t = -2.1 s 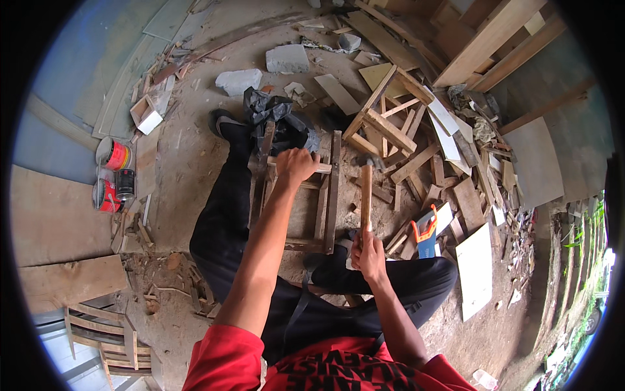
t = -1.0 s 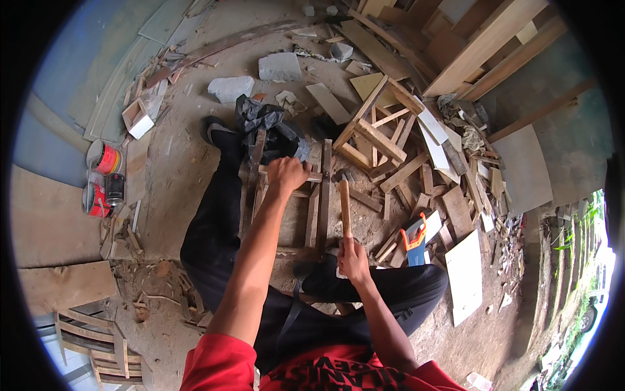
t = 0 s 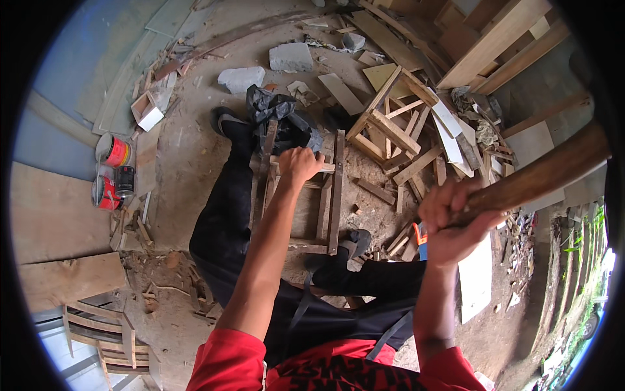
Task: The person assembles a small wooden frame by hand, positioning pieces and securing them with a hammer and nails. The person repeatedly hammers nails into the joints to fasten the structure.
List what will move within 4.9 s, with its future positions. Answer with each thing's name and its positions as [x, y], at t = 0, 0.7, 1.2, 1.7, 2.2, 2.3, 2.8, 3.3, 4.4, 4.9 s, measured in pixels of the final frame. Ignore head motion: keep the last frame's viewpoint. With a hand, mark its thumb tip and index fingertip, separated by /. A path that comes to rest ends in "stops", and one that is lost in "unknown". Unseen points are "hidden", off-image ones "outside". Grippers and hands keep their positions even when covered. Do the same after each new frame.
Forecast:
wooden-handled claw hammer: [542, 174] [373, 174] [513, 123] [380, 186] [356, 188] [360, 188] [380, 180] [370, 221] hidden hidden
dark wooden stool frame: [301, 192] [304, 188] [301, 188] [302, 188] [300, 186] [302, 186] [303, 185] [298, 187] [344, 210] [362, 215]
left hand: [320, 154]/[306, 160] [322, 150]/[307, 156] [321, 149]/[307, 155] [320, 148]/[306, 154] [321, 146]/[307, 154] [321, 145]/[306, 152] [321, 147]/[308, 153] [339, 182]/[325, 163] [296, 240]/[310, 225] [305, 258]/[307, 250]
right hand: [494, 214]/[447, 202] [376, 208]/[364, 230] [490, 186]/[435, 193] [384, 208]/[375, 233] [366, 206]/[356, 226] [369, 206]/[358, 226] [379, 205]/[365, 222] [371, 229]/[363, 243] [387, 227]/[378, 226] [395, 254]/[400, 256]

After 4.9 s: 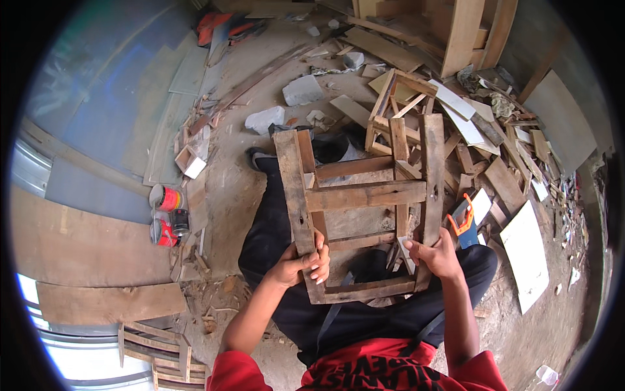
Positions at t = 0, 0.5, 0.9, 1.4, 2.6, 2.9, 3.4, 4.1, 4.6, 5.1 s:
dark wooden stool frame: [361, 210] [362, 211] [358, 231] [358, 221] [369, 204] [361, 205] [354, 202] [373, 216] [365, 189] [356, 169]
left hand: [312, 252]/[318, 247] [316, 253]/[314, 263] [313, 284]/[304, 283] [310, 315]/[304, 304] [287, 213]/[300, 188] [291, 199]/[302, 211] [270, 237]/[277, 243] [275, 255]/[282, 258] [285, 240]/[305, 227] [312, 225]/[321, 220]
right hand: [405, 242]/[413, 244] [406, 247]/[413, 250] [424, 274]/[420, 279] [415, 302]/[408, 290] [362, 256]/[372, 252] [361, 268]/[366, 258] [351, 259]/[368, 217] [365, 201]/[363, 185] [345, 190]/[343, 175] [355, 198]/[351, 197]

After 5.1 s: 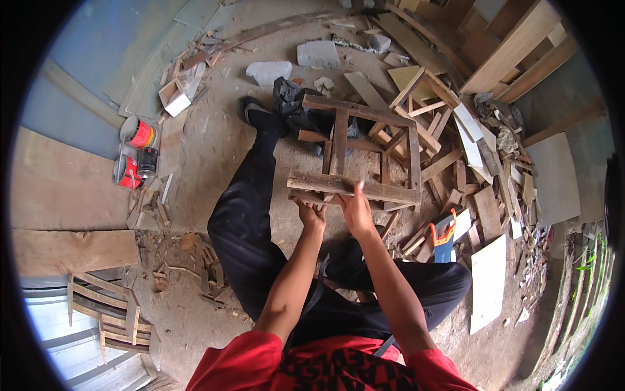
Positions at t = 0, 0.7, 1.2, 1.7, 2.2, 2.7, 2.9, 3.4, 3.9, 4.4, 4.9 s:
wooden-handled claw hammer: [389, 227] [389, 227] [381, 239] [377, 251] [335, 287] [317, 218] [315, 228] [318, 231] [383, 181] [361, 152] [361, 158]
dark wooden stool frame: [359, 152] [351, 168] [348, 167] [350, 168] [351, 167] [350, 167] [352, 167] [351, 169] [351, 169] [349, 175] [352, 175]
left hand: [294, 197]/[302, 193] [311, 185]/[305, 192] [313, 185]/[306, 200] [315, 186]/[308, 200] [316, 187]/[309, 198] [315, 187]/[309, 198] [317, 188]/[311, 201] [314, 186]/[311, 200] [317, 215]/[308, 206] [341, 214]/[337, 210] [339, 212]/[335, 209]
right hand: [357, 183]/[347, 179] [385, 226]/[386, 218] [396, 233]/[399, 227] [395, 256]/[391, 249] [354, 292]/[347, 289] [366, 251]/[379, 223] [354, 252]/[360, 235] [353, 252]/[360, 237] [381, 197]/[388, 195] [372, 193]/[380, 187] [374, 192]/[381, 188]

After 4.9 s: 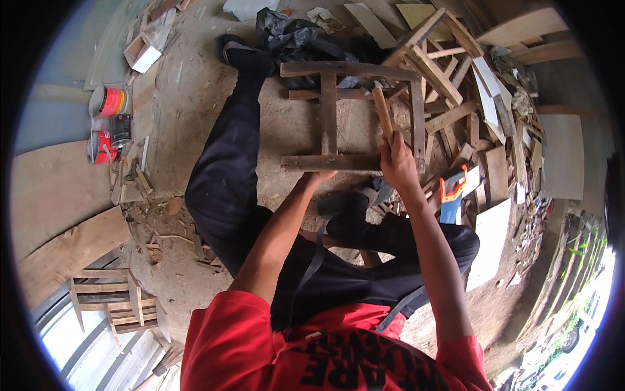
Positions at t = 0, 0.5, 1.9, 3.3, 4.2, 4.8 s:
wooden-handled claw hammer: [384, 117] [375, 108] [356, 187] [363, 198] [460, 148] [442, 136]
dark wooden stool frame: [352, 117] [349, 115] [355, 115] [350, 111] [361, 149] [362, 143]
left hand: [336, 157]/[332, 154] [323, 165]/[316, 152] [309, 141]/[307, 142] [323, 90]/[333, 115] [349, 159]/[343, 166] [352, 145]/[345, 156]
right hand: [382, 142]/[390, 137] [373, 132]/[383, 130] [357, 213]/[367, 211] [362, 220]/[366, 223] [445, 153]/[440, 152] [428, 143]/[427, 147]

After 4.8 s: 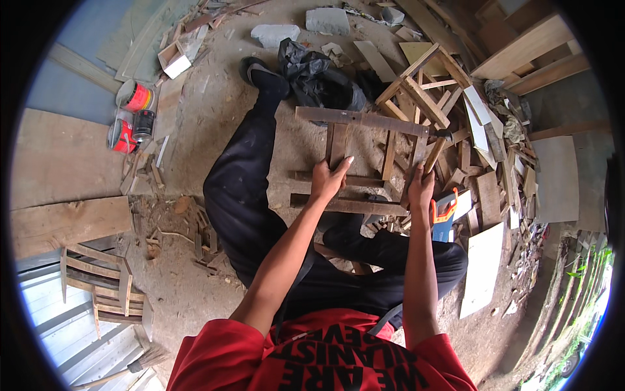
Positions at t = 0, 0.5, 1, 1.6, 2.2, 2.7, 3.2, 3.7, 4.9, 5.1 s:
wooden-handled claw hammer: [433, 158] [433, 173] [433, 197] [433, 199] [433, 198] [434, 197] [434, 195] [437, 193] [429, 163] [429, 158]
dark wooden stool frame: [361, 161] [361, 167] [360, 174] [359, 177] [360, 174] [361, 173] [360, 171] [363, 170] [353, 125] [351, 124]
left hand: [352, 159]/[346, 170] [349, 171]/[342, 179] [345, 191]/[338, 194] [346, 194]/[339, 196] [356, 174]/[351, 176] [355, 171]/[351, 172] [354, 165]/[348, 166] [345, 165]/[339, 157] [325, 159]/[324, 155] [323, 156]/[323, 154]
right hand: [420, 164]/[419, 169] [420, 177]/[417, 181] [417, 199]/[413, 203] [411, 200]/[415, 204] [407, 198]/[416, 201] [407, 197]/[416, 198] [408, 193]/[416, 198] [412, 190]/[417, 197] [422, 155]/[410, 158] [422, 152]/[409, 158]

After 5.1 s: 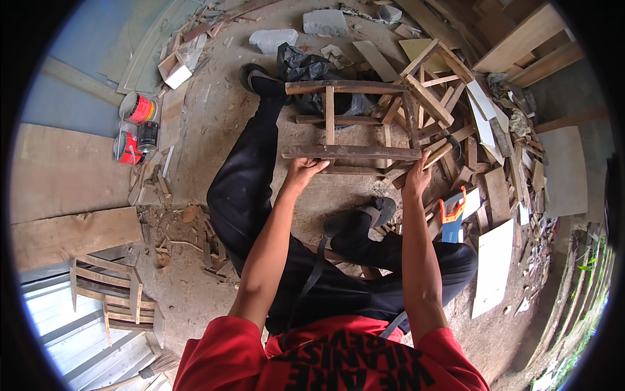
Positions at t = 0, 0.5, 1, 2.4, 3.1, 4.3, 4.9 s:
wooden-handled claw hammer: [435, 157] [435, 157] [435, 152] [401, 195] [400, 197] [400, 197] hidden
left hand: [326, 160]/[326, 158] [337, 162]/[336, 159] [340, 160]/[336, 164] [336, 125]/[320, 135] [335, 129]/[320, 142] [327, 121]/[322, 138] [319, 183]/[317, 178]
right hand: [427, 152]/[415, 158] [422, 145]/[418, 155] [422, 145]/[416, 151] [395, 198]/[396, 198] [353, 122]/[352, 121] [368, 115]/[362, 102] [337, 157]/[336, 150]

